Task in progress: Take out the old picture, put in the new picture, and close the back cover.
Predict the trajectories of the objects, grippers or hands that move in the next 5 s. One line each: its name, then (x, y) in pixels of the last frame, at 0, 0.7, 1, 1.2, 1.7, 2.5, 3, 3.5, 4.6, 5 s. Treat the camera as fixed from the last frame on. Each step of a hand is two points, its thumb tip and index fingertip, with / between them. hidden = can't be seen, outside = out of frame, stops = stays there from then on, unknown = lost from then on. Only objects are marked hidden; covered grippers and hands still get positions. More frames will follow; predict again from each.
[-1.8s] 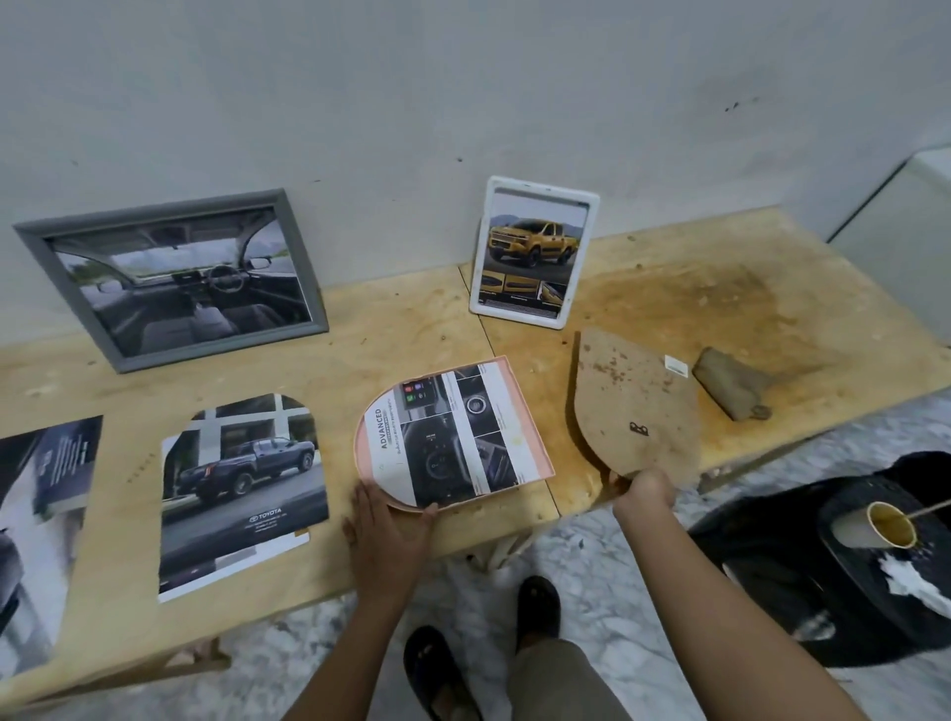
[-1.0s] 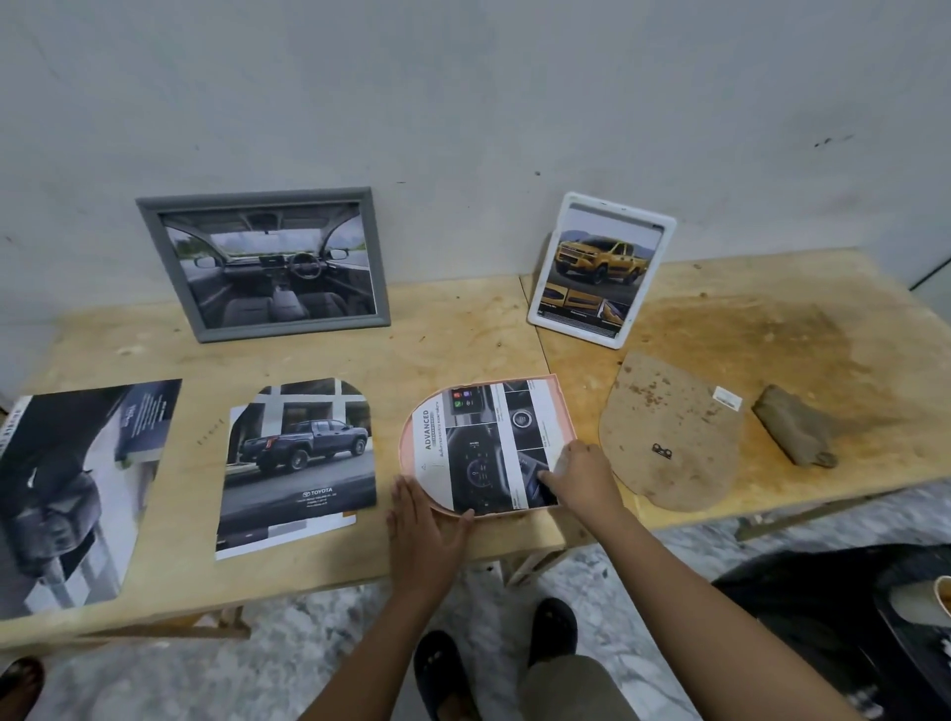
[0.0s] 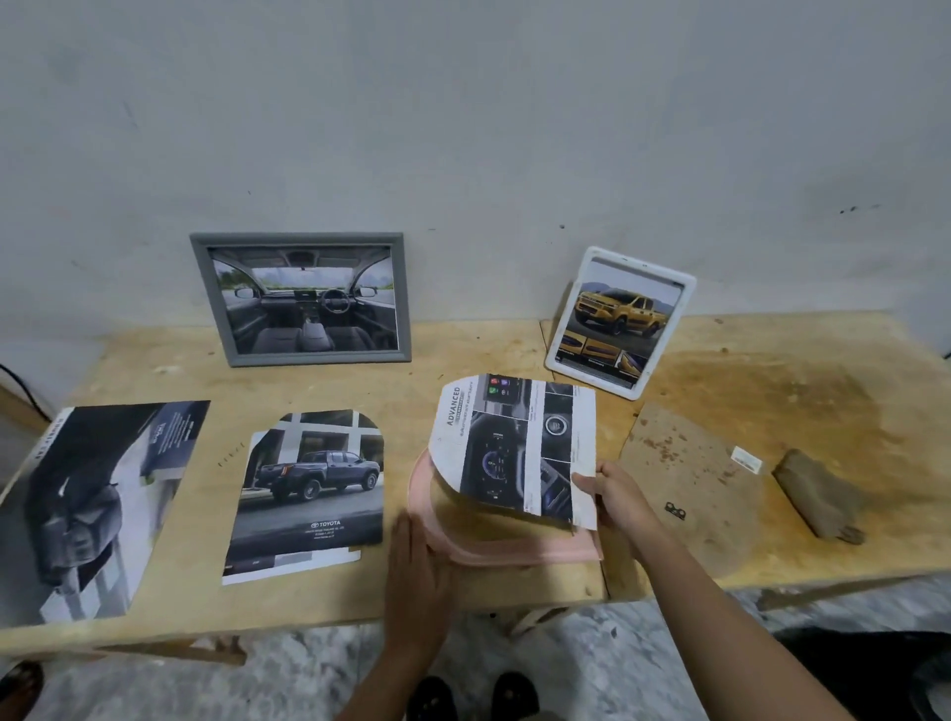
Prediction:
arched dashboard picture marked ADVANCED: (516, 449) (332, 427) (183, 453) (110, 480) (72, 504) (66, 506) (65, 504) (47, 511) (105, 499) (105, 499)
arched dark pickup truck picture: (309, 488) (309, 488) (309, 488) (309, 488) (309, 488) (246, 477) (256, 477) (290, 462) (505, 416) (516, 477)
left hand: (449, 544)/(410, 510) (264, 485)/(236, 452) (112, 505)/(109, 485) (42, 513)/(37, 486) (65, 513)/(22, 500) (131, 511)/(101, 489) (131, 512)/(99, 489) (137, 497)/(113, 481) (426, 395)/(453, 405) (475, 492)/(461, 460)
right hand: (572, 474)/(573, 473) (407, 440)/(409, 424) (254, 478)/(276, 469) (167, 512)/(192, 501) (124, 550)/(129, 548) (303, 484)/(373, 468) (342, 479)/(362, 466) (386, 446)/(379, 440) (560, 451)/(535, 446) (513, 548)/(508, 519)

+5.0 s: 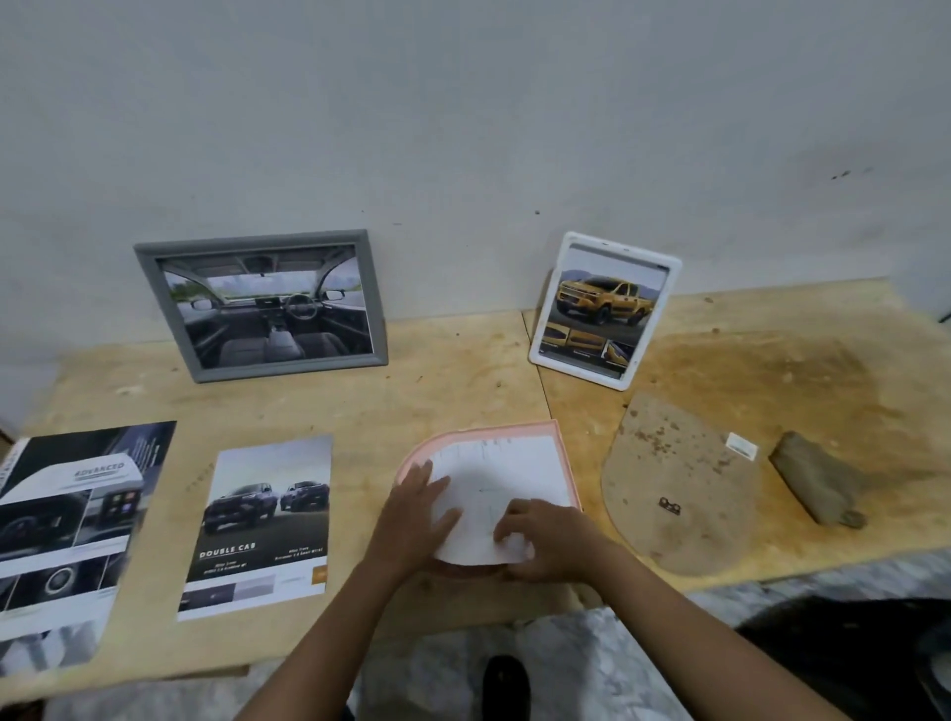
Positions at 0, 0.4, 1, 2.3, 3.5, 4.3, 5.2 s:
brown arched back cover: (681, 483) (681, 483) (681, 483) (668, 501) (487, 490) (490, 503) (488, 499)
arched dark pickup truck picture: (493, 497) (488, 498) (479, 488) (578, 520) (578, 520) hidden hidden
left hand: (458, 505)/(443, 470) (484, 541)/(448, 475) (475, 527)/(447, 483) (659, 471)/(624, 473) (427, 488)/(421, 494) (427, 502)/(393, 467) (452, 531)/(392, 474)
right hand: (499, 565)/(493, 532) (501, 551)/(502, 489) (494, 549)/(500, 486) (750, 499)/(749, 500) (584, 513)/(593, 476) (560, 536)/(592, 567) (545, 541)/(580, 528)

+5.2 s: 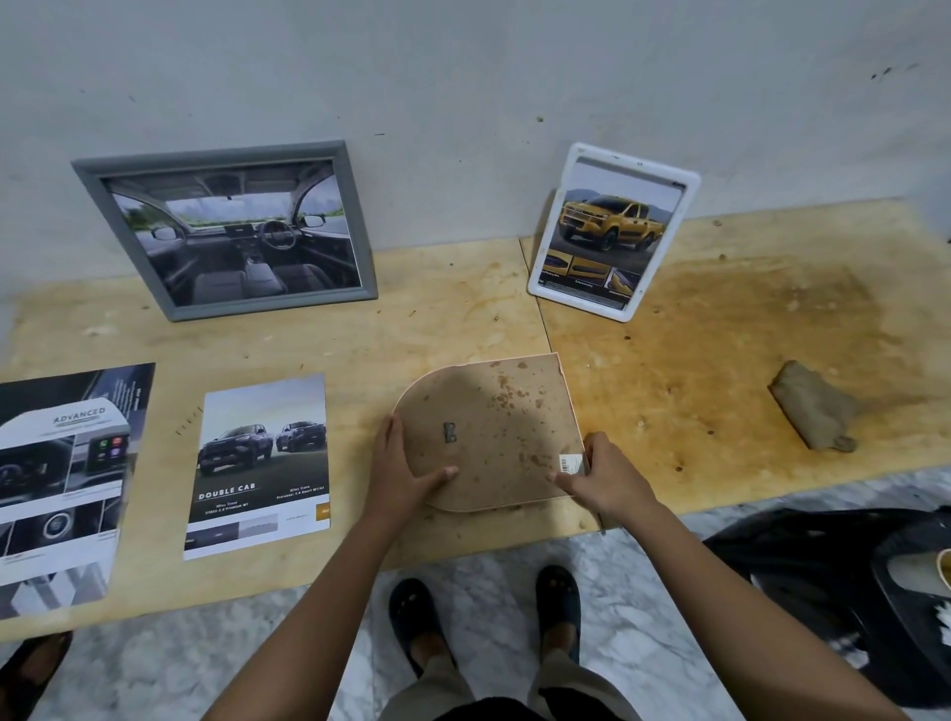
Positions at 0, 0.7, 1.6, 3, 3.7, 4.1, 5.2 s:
pink arched photo frame: (487, 434) (487, 434) (487, 434) (487, 347) (468, 373) (484, 369) (502, 420)
arched dark pickup truck picture: hidden hidden hidden (489, 338) (468, 369) (483, 364) (518, 415)
left hand: (455, 466)/(390, 411) (476, 458)/(446, 407) (483, 463)/(458, 390) (406, 362)/(388, 344) (406, 423)/(376, 405) (450, 420)/(429, 399) (405, 456)/(400, 433)
right hand: (548, 473)/(581, 459) (508, 477)/(516, 402) (513, 465)/(500, 380) (586, 321)/(579, 327) (540, 429)/(554, 404) (545, 434)/(551, 425) (599, 434)/(600, 411)

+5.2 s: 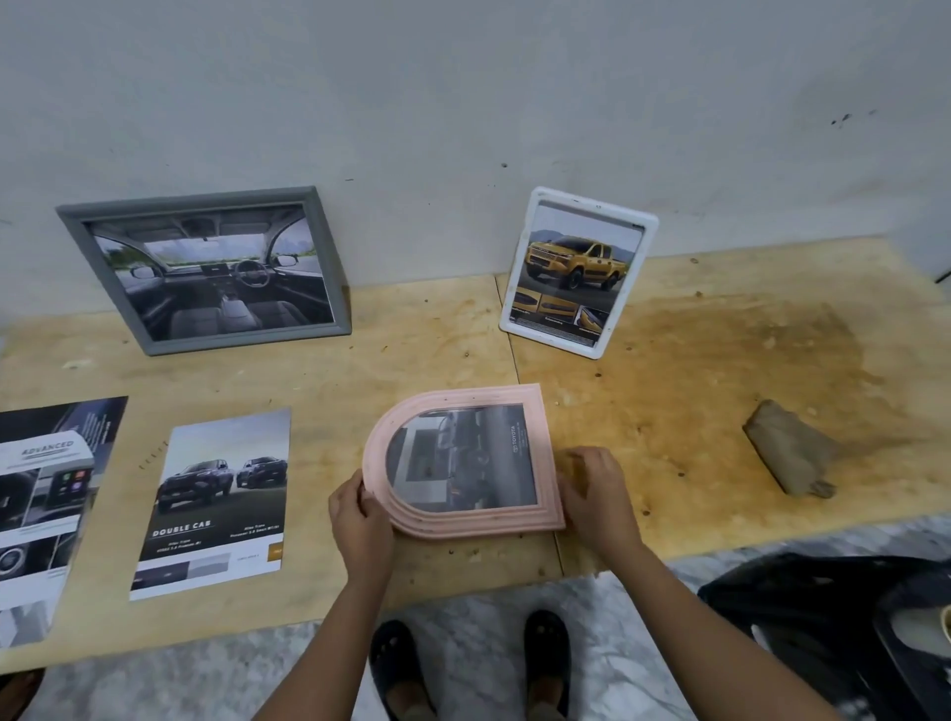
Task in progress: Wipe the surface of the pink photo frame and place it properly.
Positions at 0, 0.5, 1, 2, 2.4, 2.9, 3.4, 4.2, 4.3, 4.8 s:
arched dark pickup truck picture: (462, 458) (467, 457) (471, 459) (451, 461) (439, 459) (454, 455) (454, 455) (457, 458) stops
brown wiping cloth: (791, 447) (793, 439) (701, 436) (565, 401) (503, 397) (408, 415) (389, 427) (393, 465) (391, 466) (408, 474)
left hand: (362, 495)/(361, 471) (369, 496)/(364, 476) (375, 495)/(369, 475) (400, 519)/(364, 463) (407, 519)/(371, 469) (403, 514)/(368, 467) (402, 515)/(362, 475) (330, 492)/(337, 457) (329, 467)/(338, 439) (375, 435)/(377, 419)
right hand: (563, 475)/(566, 451) (768, 469)/(798, 450) (696, 449)/(706, 457) (568, 381)/(579, 387) (482, 403)/(479, 396) (405, 428)/(402, 404) (377, 446)/(376, 423) (363, 492)/(364, 464) (350, 501)/(361, 466) (365, 496)/(375, 492)

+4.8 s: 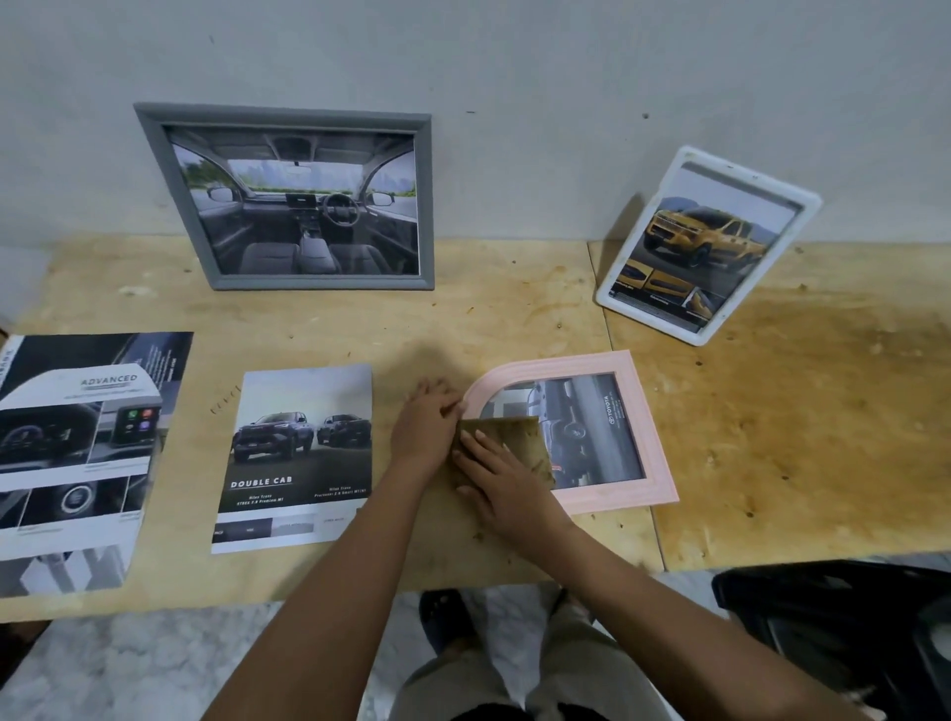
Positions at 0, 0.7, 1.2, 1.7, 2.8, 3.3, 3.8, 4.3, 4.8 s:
pink arched photo frame: (565, 434) (552, 428) (557, 429) (556, 427) (558, 426) (554, 425) (548, 413) stops
arched dark pickup truck picture: (563, 431) (548, 425) (551, 426) (551, 424) (555, 425) (550, 424) (544, 412) (537, 412) (551, 409)
brown wiping cloth: (505, 447) (600, 470) (608, 470) (634, 466) (658, 453) (620, 400) (601, 358) (584, 353) (507, 367)
left hand: (458, 400)/(455, 382) (450, 397)/(445, 376) (458, 434)/(437, 404) stops
right hand: (461, 466)/(457, 460) (578, 517)/(558, 495) (558, 500)/(546, 472) (597, 489)/(579, 467) (640, 480)/(637, 451) (624, 426)/(615, 403) (603, 377)/(595, 358) (559, 377)/(539, 362) (514, 378)/(496, 361)

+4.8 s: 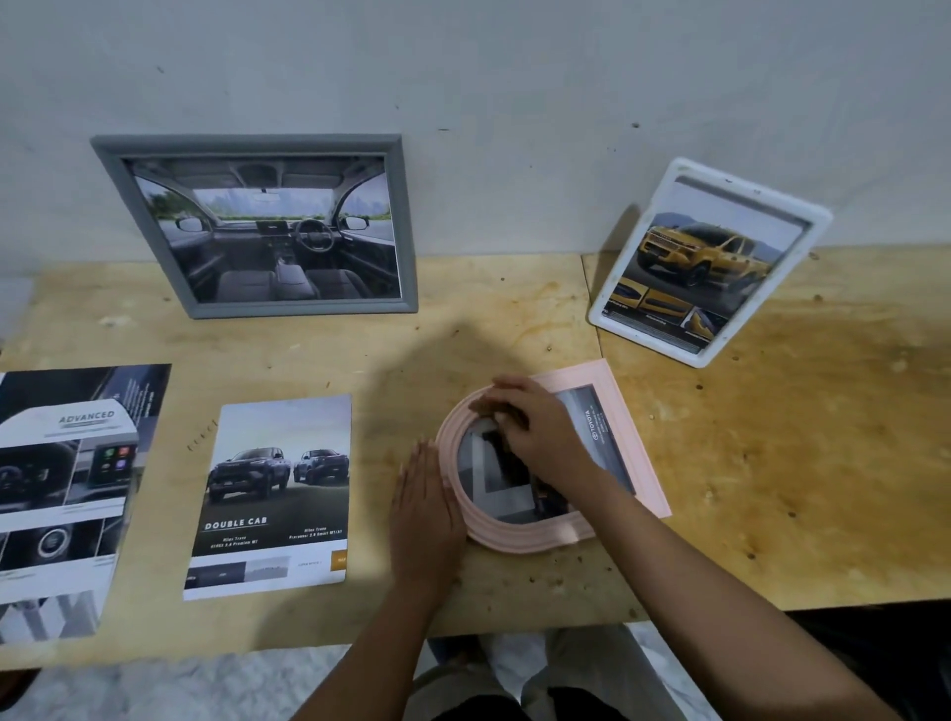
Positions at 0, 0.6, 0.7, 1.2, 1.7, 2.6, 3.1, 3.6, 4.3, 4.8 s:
brown wiping cloth: (498, 404) (610, 399) (613, 408) (638, 494) (592, 484) (484, 444) (513, 394) (613, 392) (646, 490) (556, 525)
left hand: (444, 480)/(430, 443) (447, 485)/(441, 440) (449, 484)/(442, 439) (448, 486)/(441, 442) (449, 483)/(441, 440) (470, 489)/(443, 442) stops
right hand: (506, 416)/(487, 397) (606, 422)/(590, 414) (613, 426)/(600, 418) (630, 515)/(618, 494) (606, 473)/(599, 448) (491, 463)/(473, 446) (512, 421)/(500, 403) (616, 403)/(605, 391) (630, 533)/(639, 511) (543, 560)/(536, 548)

